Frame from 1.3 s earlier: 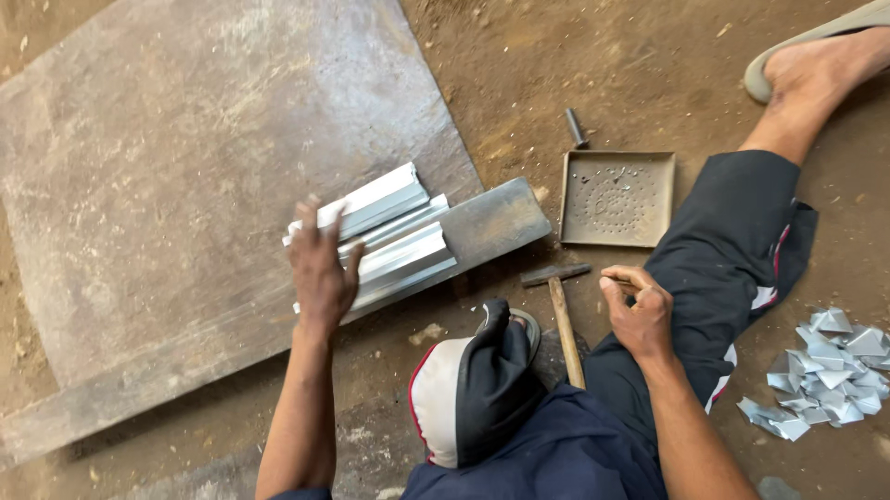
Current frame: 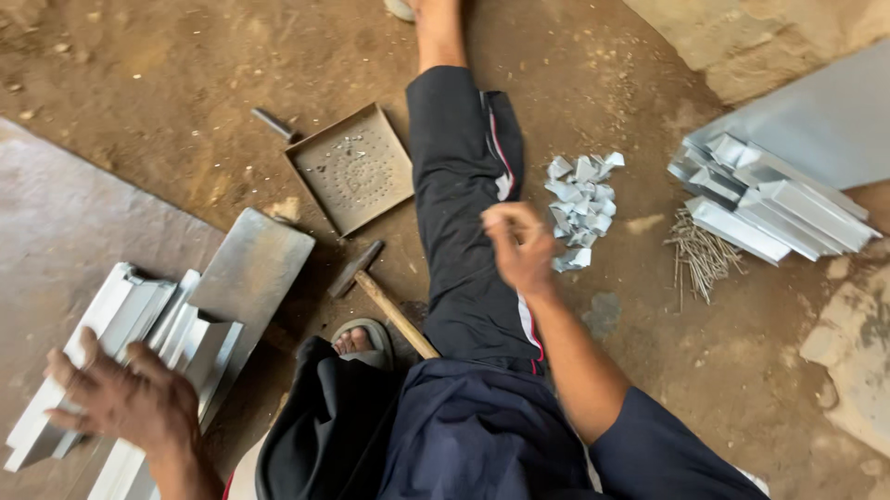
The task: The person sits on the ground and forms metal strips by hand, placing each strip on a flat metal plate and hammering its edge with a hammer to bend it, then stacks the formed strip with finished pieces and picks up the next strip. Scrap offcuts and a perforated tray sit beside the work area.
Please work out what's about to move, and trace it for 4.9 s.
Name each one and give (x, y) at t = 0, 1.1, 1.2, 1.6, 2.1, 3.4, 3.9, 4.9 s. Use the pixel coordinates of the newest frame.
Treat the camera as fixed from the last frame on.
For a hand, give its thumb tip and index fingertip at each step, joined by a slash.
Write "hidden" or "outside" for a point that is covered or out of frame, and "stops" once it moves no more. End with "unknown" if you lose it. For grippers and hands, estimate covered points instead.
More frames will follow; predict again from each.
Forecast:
folded metal strip: (184, 372) (198, 367) (183, 371) (183, 371) (183, 371) (183, 371) (180, 362) (197, 309)
small bent metal piece: hidden (558, 208) (483, 237) (339, 300) hidden (333, 273) (328, 236) (264, 225)
left hand: (138, 345)/(90, 333) (230, 311)/(210, 294) (272, 300)/(268, 287) (317, 289)/(317, 291) (323, 279)/(315, 243) (337, 279)/(340, 279) (236, 316)/(191, 300) (251, 271)/(220, 252)
right hand: (496, 222)/(494, 222) (567, 206)/(562, 201) (501, 223)/(491, 217) (338, 302)/(330, 281) (333, 309)/(317, 284) (342, 285)/(330, 262) (334, 256)/(320, 227) (279, 245)/(251, 223)

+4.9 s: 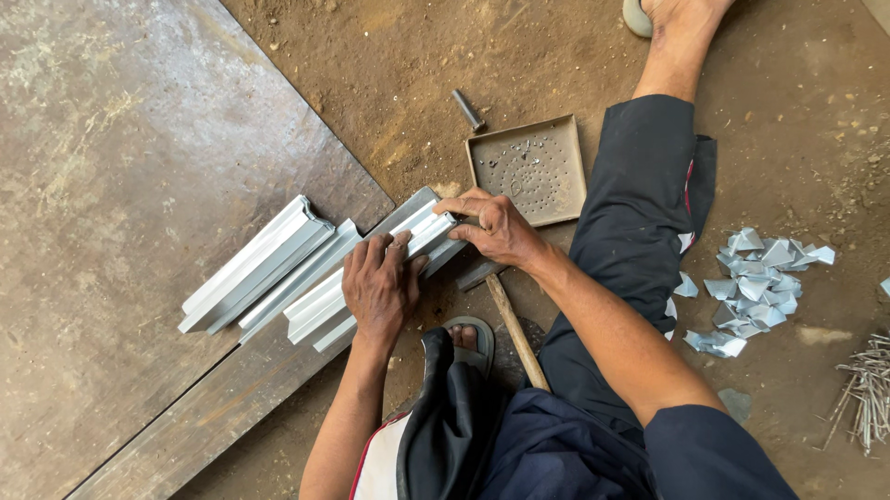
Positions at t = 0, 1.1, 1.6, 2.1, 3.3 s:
wooden-handled hammer: (508, 314) (546, 286) (532, 204) (539, 195) (531, 194)
folded metal strip: (371, 274) (385, 265) stops
left hand: (423, 255)/(405, 229) (460, 216)/(448, 184) (457, 215)/(438, 183) (455, 219)/(439, 187) (451, 223)/(434, 188)
right hand: (450, 236)/(435, 209) (537, 302)/(542, 309) (521, 223)/(543, 250) (529, 215)/(551, 241) (518, 223)/(534, 245)

